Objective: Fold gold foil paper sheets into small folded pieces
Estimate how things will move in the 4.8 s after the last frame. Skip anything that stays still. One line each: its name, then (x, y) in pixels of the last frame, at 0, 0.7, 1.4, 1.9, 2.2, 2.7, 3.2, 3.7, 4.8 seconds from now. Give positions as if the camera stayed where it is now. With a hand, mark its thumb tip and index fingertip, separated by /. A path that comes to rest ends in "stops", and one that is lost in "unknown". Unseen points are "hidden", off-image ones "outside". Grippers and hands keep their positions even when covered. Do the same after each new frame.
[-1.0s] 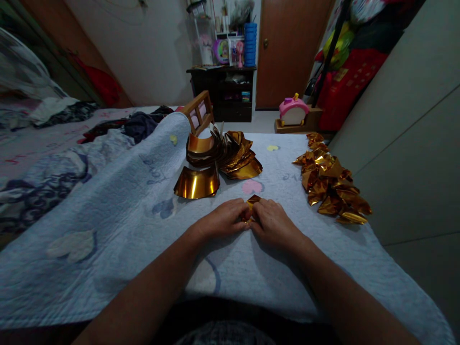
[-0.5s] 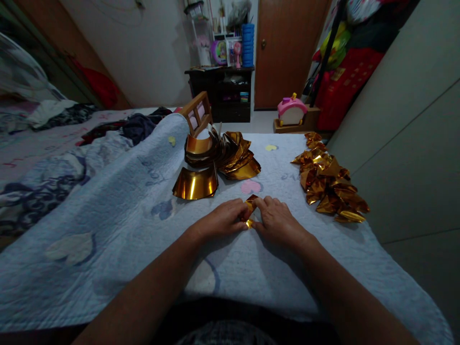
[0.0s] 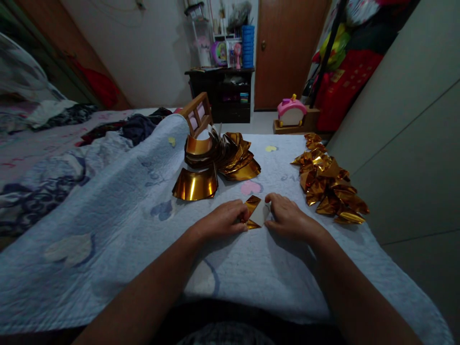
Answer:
gold foil paper piece: (250, 212) (250, 211) (251, 200) (250, 194) (252, 197) (252, 197) (256, 202) (256, 204) (258, 213)
left hand: (245, 227)/(245, 223) (251, 222)/(251, 214) (252, 215)/(252, 194) (254, 203)/(244, 190) (252, 203)/(244, 192) (252, 206)/(244, 193) (249, 204)/(242, 191) (244, 202)/(243, 198) (258, 216)/(259, 212)
right hand: (267, 219)/(264, 205) (254, 221)/(260, 196) (255, 211)/(268, 178) (249, 212)/(255, 199) (250, 212)/(254, 199) (252, 212)/(257, 197) (258, 216)/(260, 201) (257, 218)/(260, 201) (258, 217)/(267, 216)

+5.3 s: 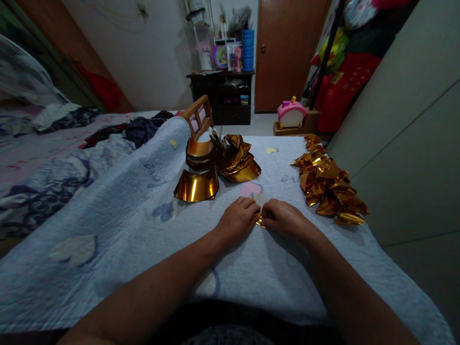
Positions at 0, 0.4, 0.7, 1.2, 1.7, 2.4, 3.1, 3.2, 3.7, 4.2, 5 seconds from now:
left hand: (259, 216)/(262, 214) (261, 221)/(265, 219) stops
right hand: (264, 221)/(265, 221) (264, 221)/(262, 210) (269, 222)/(265, 211) (266, 199)/(264, 194) (263, 198)/(261, 198) (260, 202)/(257, 203) (261, 202)/(255, 204) (261, 202)/(255, 204) (261, 202)/(254, 203) stops

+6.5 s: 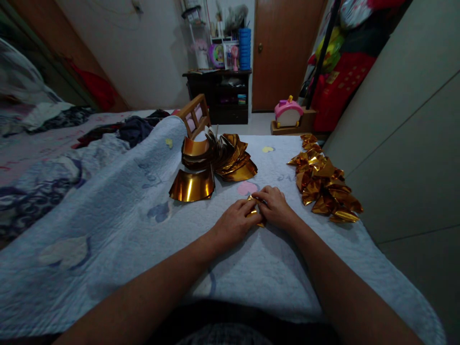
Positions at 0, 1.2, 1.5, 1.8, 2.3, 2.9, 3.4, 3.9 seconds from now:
left hand: (258, 223)/(263, 219) (257, 223)/(261, 218) (258, 224)/(263, 220) (258, 223)/(263, 219) (262, 233)/(263, 221) (260, 225)/(261, 221) (249, 220)/(259, 219) (248, 220)/(247, 210)
right hand: (258, 201)/(250, 198) (255, 205)/(249, 201) (260, 206)/(253, 204) (267, 206)/(258, 206) (264, 200)/(262, 203) (265, 203)/(260, 202) stops

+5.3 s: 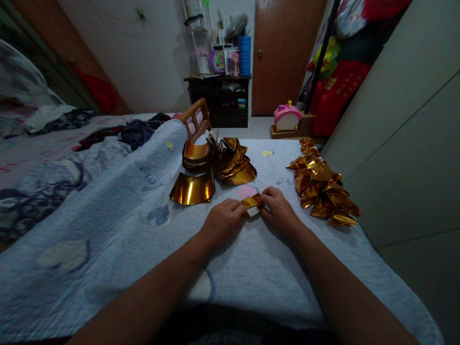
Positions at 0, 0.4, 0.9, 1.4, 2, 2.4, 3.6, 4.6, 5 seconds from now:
left hand: (243, 215)/(245, 215) (244, 216)/(246, 217) (240, 212)/(243, 213) (239, 213)/(241, 213) (239, 211)/(238, 211) (238, 214)/(240, 214) (242, 210)/(239, 208) (247, 207)/(243, 214) (252, 210)/(247, 216)
right hand: (263, 208)/(258, 209) (263, 208)/(258, 210) (261, 207)/(254, 208) (259, 208)/(253, 211) (258, 208)/(257, 211) (260, 212)/(257, 213) (258, 206)/(257, 207) (254, 207)/(255, 211) (251, 212)/(251, 214)

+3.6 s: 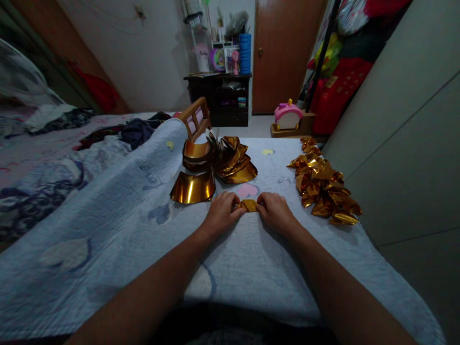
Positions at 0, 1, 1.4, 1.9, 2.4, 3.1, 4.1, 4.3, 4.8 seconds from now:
left hand: (243, 209)/(239, 207) (247, 206)/(243, 213) (252, 208)/(247, 215) (254, 214)/(249, 219) (248, 209)/(244, 217) (245, 205)/(242, 215) (247, 202)/(247, 216) (243, 198)/(246, 206) (246, 205)/(250, 202)
right hand: (259, 205)/(257, 205) (255, 206)/(255, 210) (252, 211)/(252, 213) (251, 212)/(249, 211) (260, 208)/(264, 212) (263, 207)/(267, 213) (255, 208)/(256, 212) (258, 205)/(262, 210) (256, 205)/(259, 207)

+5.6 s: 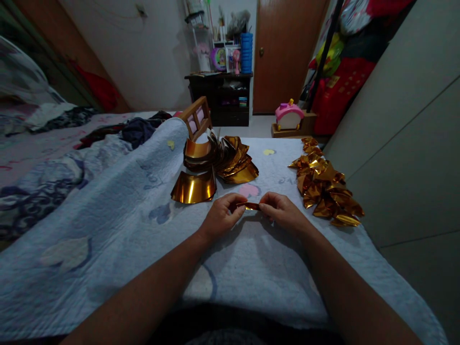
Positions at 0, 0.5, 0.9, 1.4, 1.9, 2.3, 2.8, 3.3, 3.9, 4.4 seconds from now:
right hand: (258, 207)/(261, 210) (260, 210)/(259, 211) (260, 211)/(261, 208) (263, 202)/(262, 205) (263, 213)/(261, 206) (263, 214)/(262, 207) (263, 216)/(262, 210) (265, 216)/(264, 209) (268, 213)/(265, 212) (268, 212)/(268, 211)

